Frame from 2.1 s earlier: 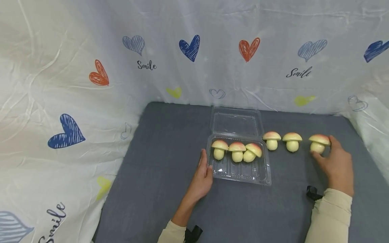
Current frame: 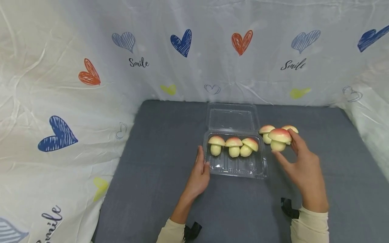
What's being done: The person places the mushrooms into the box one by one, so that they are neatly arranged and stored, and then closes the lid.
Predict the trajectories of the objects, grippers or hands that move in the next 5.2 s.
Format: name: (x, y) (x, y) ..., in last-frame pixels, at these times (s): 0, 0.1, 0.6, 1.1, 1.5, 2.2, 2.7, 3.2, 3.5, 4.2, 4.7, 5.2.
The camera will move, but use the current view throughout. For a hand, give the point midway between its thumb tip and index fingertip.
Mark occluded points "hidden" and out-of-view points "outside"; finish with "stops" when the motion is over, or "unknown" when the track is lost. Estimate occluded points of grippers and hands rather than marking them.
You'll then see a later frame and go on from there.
red-capped yellow toy mushroom: (279, 139) (277, 139) (267, 140) (249, 146) (237, 150) (224, 155) (220, 156) (217, 157) (216, 158) (215, 159) stops
right hand: (281, 142) (279, 142) (268, 144) (251, 150) (239, 154) (225, 157) (221, 158) (219, 159) (217, 159) (218, 160) stops

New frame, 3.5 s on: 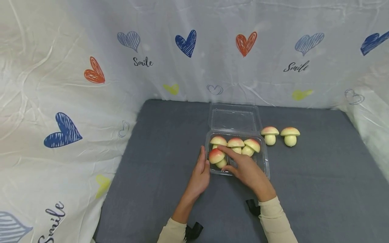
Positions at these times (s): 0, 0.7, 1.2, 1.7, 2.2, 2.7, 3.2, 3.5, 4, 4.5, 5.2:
right hand: (219, 159) (220, 160) (219, 162) (219, 162) (224, 161) (234, 155) (254, 143) (267, 138) (283, 133) (294, 129) (303, 131)

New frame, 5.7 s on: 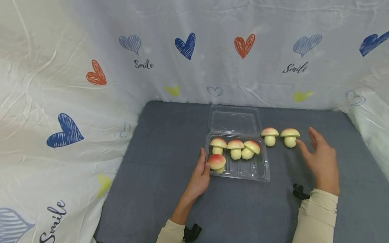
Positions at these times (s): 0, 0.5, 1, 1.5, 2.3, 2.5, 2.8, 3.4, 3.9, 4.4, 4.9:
red-capped yellow toy mushroom: (290, 137) (290, 137) (290, 137) (290, 137) (290, 137) (290, 137) (292, 137) (293, 138) (293, 137) (286, 138) (278, 140)
right hand: (305, 134) (303, 135) (297, 136) (294, 136) (292, 135) (292, 136) (293, 137) (295, 138) (294, 137) (287, 140) (280, 141)

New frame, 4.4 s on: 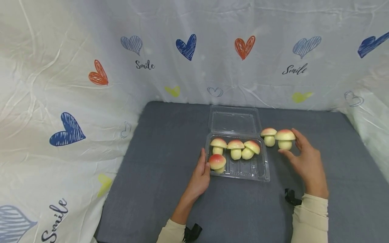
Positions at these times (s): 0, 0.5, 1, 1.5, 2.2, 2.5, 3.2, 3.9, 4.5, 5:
red-capped yellow toy mushroom: (285, 138) (278, 140) (272, 144) (264, 146) (249, 151) (241, 154) (237, 158) (235, 159) (235, 159) (233, 164)
right hand: (286, 140) (280, 141) (272, 146) (264, 149) (250, 154) (243, 157) (238, 160) (236, 161) stops

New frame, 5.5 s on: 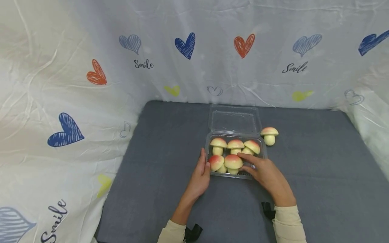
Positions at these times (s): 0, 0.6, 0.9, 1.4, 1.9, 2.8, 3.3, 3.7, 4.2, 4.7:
right hand: (239, 163) (247, 158) (255, 149) (272, 135) (276, 130) (275, 131) (273, 132) stops

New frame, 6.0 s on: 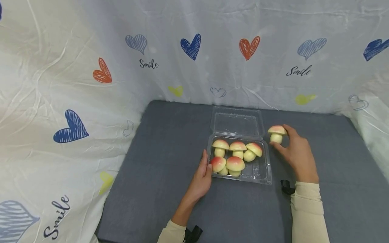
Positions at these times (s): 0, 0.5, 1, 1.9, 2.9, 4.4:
red-capped yellow toy mushroom: (277, 134) (277, 134) (275, 137) (268, 150) (257, 160) (254, 163)
right hand: (278, 134) (278, 135) (277, 138) (269, 152) (258, 163) (255, 165)

